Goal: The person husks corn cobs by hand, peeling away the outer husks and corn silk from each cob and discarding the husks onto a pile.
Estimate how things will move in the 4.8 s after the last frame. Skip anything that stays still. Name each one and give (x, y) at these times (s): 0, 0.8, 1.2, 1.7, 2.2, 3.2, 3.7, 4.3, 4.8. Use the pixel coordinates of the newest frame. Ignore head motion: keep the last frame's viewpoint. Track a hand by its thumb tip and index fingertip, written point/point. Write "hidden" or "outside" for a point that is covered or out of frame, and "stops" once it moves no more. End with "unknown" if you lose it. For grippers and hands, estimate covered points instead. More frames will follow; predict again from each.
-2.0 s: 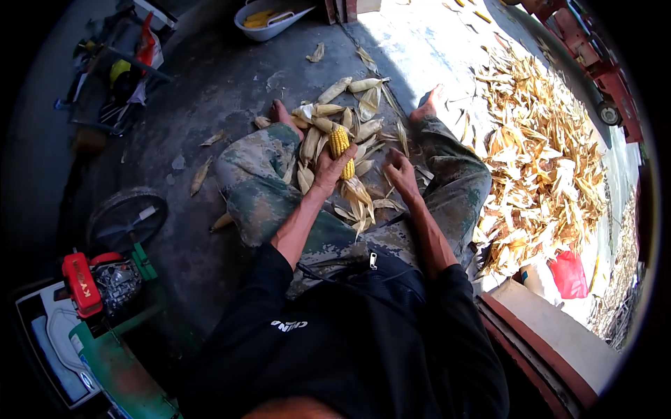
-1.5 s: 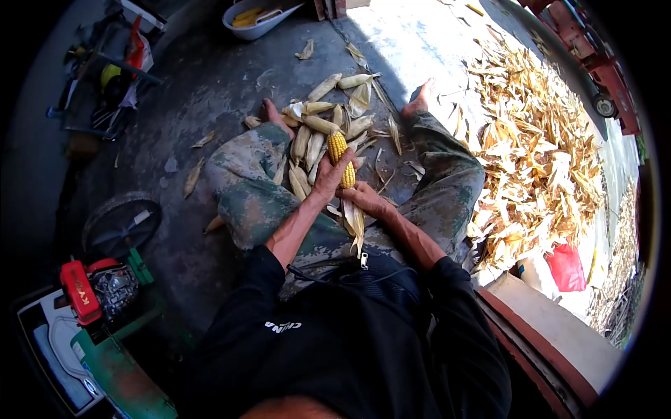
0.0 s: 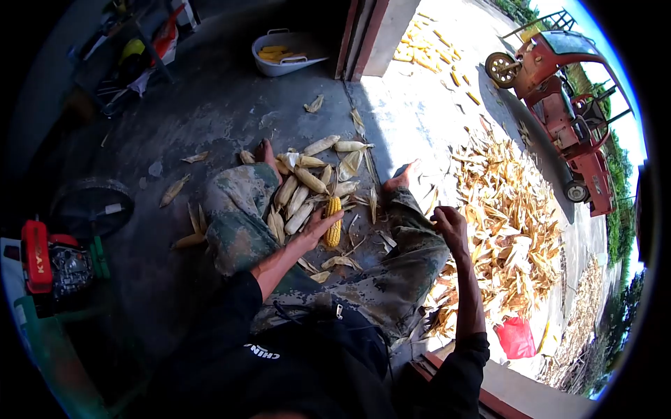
plump yellow corn cob: (332, 222) (428, 84) hidden hidden hidden hidden hidden hidden hidden
small ear of corn: hidden (323, 223) (323, 223) (323, 223) (332, 242) (344, 232) (346, 235) (340, 236) (326, 239)
left hand: (341, 213)/(338, 209) (345, 229)/(342, 228) (354, 246)/(349, 240) (350, 244)/(346, 237) (352, 248)/(348, 240) (344, 248)/(338, 232) (353, 250)/(344, 226) (336, 222)/(334, 224) (334, 214)/(342, 227)
right hand: (437, 212)/(435, 211) (444, 96)/(436, 95) (356, 196)/(358, 192) (327, 211)/(335, 218) (336, 252)/(335, 240) (350, 233)/(345, 235) (349, 233)/(347, 235) (352, 230)/(351, 231) (350, 223)/(339, 227)

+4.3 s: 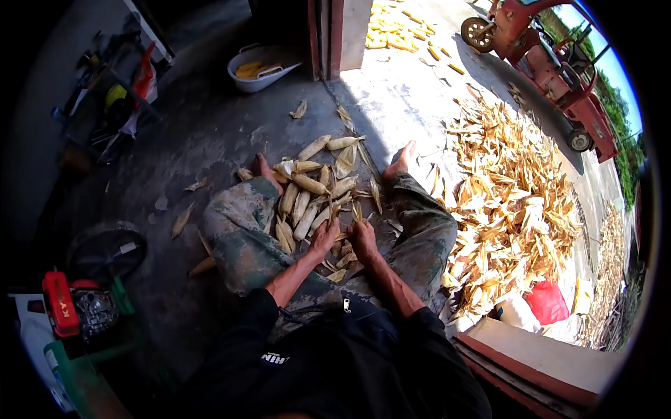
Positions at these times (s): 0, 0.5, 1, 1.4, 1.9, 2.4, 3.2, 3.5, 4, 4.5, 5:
small ear of corn: (341, 233) (326, 238) (342, 239) (340, 229) (336, 233) (334, 232) (310, 213) (325, 223) (335, 233) (334, 230) (325, 226)
small bunch of corn husks: hidden hidden hidden hidden hidden hidden (333, 225) (339, 242) (339, 257) (341, 263) (340, 256)
left hand: (337, 220)/(337, 222) (332, 212)/(343, 223) (350, 231)/(340, 223) (354, 231)/(345, 226) (336, 221)/(331, 224) (320, 210)/(331, 224) (302, 190)/(300, 199) (325, 199)/(319, 208) (336, 211)/(327, 218) (346, 232)/(326, 221) (329, 217)/(330, 217)
right hand: (353, 224)/(352, 225) (349, 218)/(340, 224) (361, 215)/(350, 224) (351, 226)/(353, 226) (358, 216)/(349, 224) (347, 219)/(332, 232) (362, 221)/(367, 215) (340, 228)/(348, 209) (331, 246)/(333, 239) (328, 250)/(327, 245) (327, 260)/(329, 256)

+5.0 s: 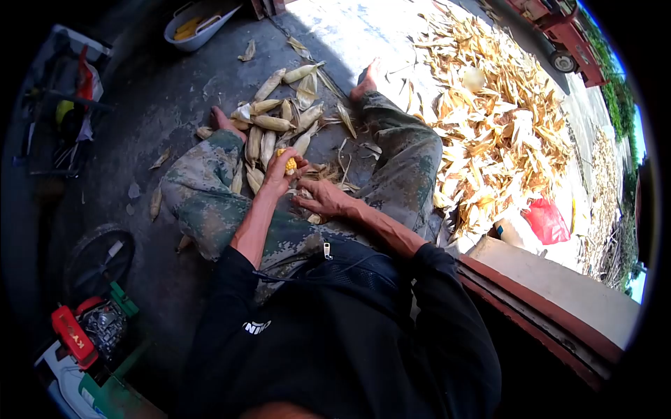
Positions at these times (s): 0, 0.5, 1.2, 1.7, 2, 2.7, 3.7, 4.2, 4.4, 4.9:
small ear of corn: (288, 163) (279, 152) (314, 156) (327, 147) (345, 144) (317, 163) outside hidden hidden hidden
long ear of corn: (303, 142) (303, 142) (303, 142) (303, 142) (303, 142) (303, 142) (303, 142) (303, 142) (303, 142) (305, 167)
small bunch of corn husks: (311, 194) (508, 118) hidden hidden hidden hidden hidden hidden hidden hidden
left hand: (294, 153)/(295, 153) (273, 137)/(283, 137) (313, 158)/(312, 156) (317, 161)/(322, 158) (306, 151)/(317, 150) (303, 152)/(309, 150) (332, 200)/(329, 190) (330, 189)/(333, 178) (330, 182)/(331, 172) (320, 170)/(310, 155)
right hand: (297, 202)/(301, 196) (496, 116)/(511, 114) (317, 146)/(307, 159) (338, 138)/(321, 149) (357, 135)/(338, 144) (328, 148)/(316, 157) outside (313, 138)/(309, 130) (304, 142)/(295, 135) (325, 162)/(329, 156)

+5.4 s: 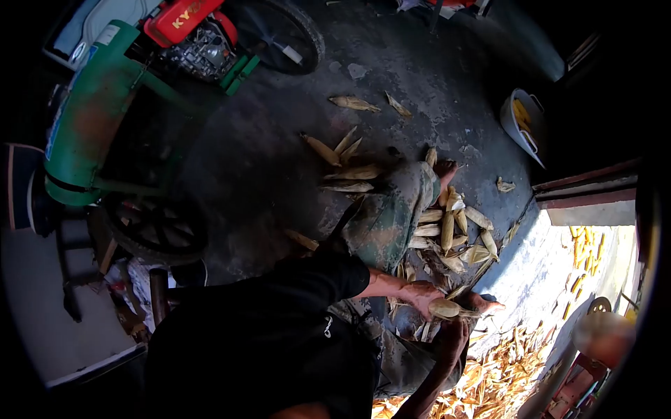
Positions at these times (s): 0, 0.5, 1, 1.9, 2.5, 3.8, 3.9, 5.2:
long ear of corn: (445, 309) (441, 309) (451, 285) (429, 298) (431, 299) (425, 297) (424, 296) (426, 306)
left hand: (425, 321)/(438, 302) (425, 327)/(438, 303) (450, 306)/(449, 292) (443, 316)/(442, 305) (433, 324)/(445, 304) (452, 301)/(441, 312) (449, 299)/(436, 311) (429, 335)/(442, 319)

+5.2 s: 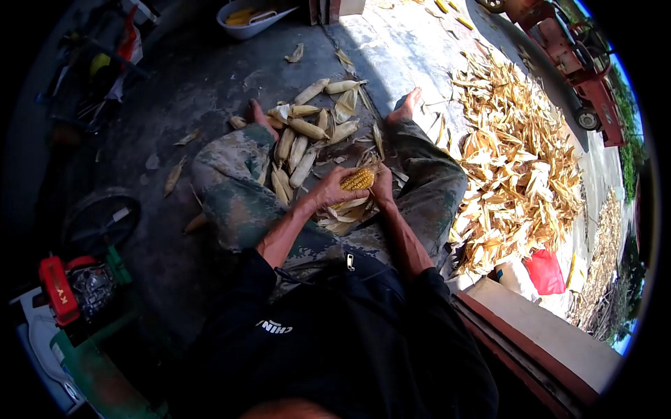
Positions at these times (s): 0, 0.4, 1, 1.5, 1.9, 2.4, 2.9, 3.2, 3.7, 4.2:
long ear of corn: (358, 180) (312, 146) (339, 168) (335, 160) (328, 158) (332, 164) (331, 164) (327, 162) (327, 163) (357, 190)
large bunch of corn husks: (346, 213) (345, 186) (345, 214) (338, 210) (335, 208) (338, 212) (338, 214) (336, 208) (328, 208) (336, 223)
left hand: (367, 195)/(363, 172) (315, 138)/(317, 135) (353, 170)/(356, 157) (353, 169)/(344, 149) (341, 153)/(339, 147) (344, 157)/(344, 152) (338, 150)/(340, 150) (331, 146)/(333, 148) (341, 157)/(340, 159) (358, 191)/(353, 172)
right hand: (366, 169)/(363, 164) (361, 183)/(365, 181) (363, 147)/(352, 151) (364, 160)/(363, 172) (357, 158)/(352, 166) (346, 176)/(348, 179) (334, 188)/(328, 190) (327, 195)/(325, 195) (327, 199)/(323, 198) (324, 205)/(321, 196)

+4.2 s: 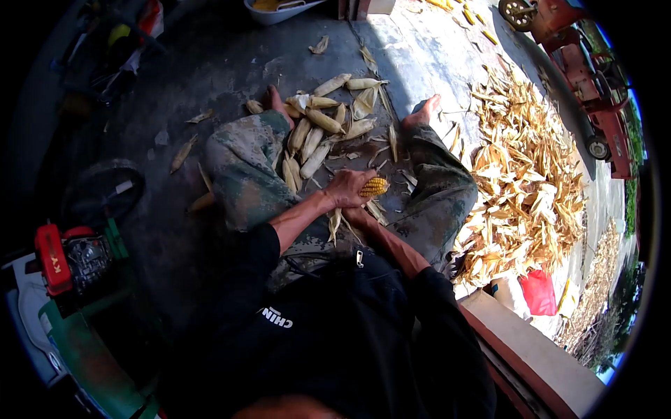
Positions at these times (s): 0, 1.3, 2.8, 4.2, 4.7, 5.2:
long ear of corn: (369, 188) (319, 149) (385, 161) outside hidden hidden
ear of corn in pale husk: (359, 128) (359, 128) (359, 128) (359, 128) (359, 128) (357, 154)
large bunch of corn husks: (344, 218) (417, 182) hidden hidden hidden hidden
left hand: (371, 189)/(369, 170) (305, 128)/(321, 135) (378, 186)/(376, 196) (359, 202)/(369, 196) (369, 179)/(369, 171) (365, 166)/(358, 159)
right hand: (334, 199)/(332, 189) (464, 139)/(453, 155) (393, 160)/(379, 167) (403, 44)/(402, 46) (360, 132)/(356, 122) (366, 167)/(371, 167)

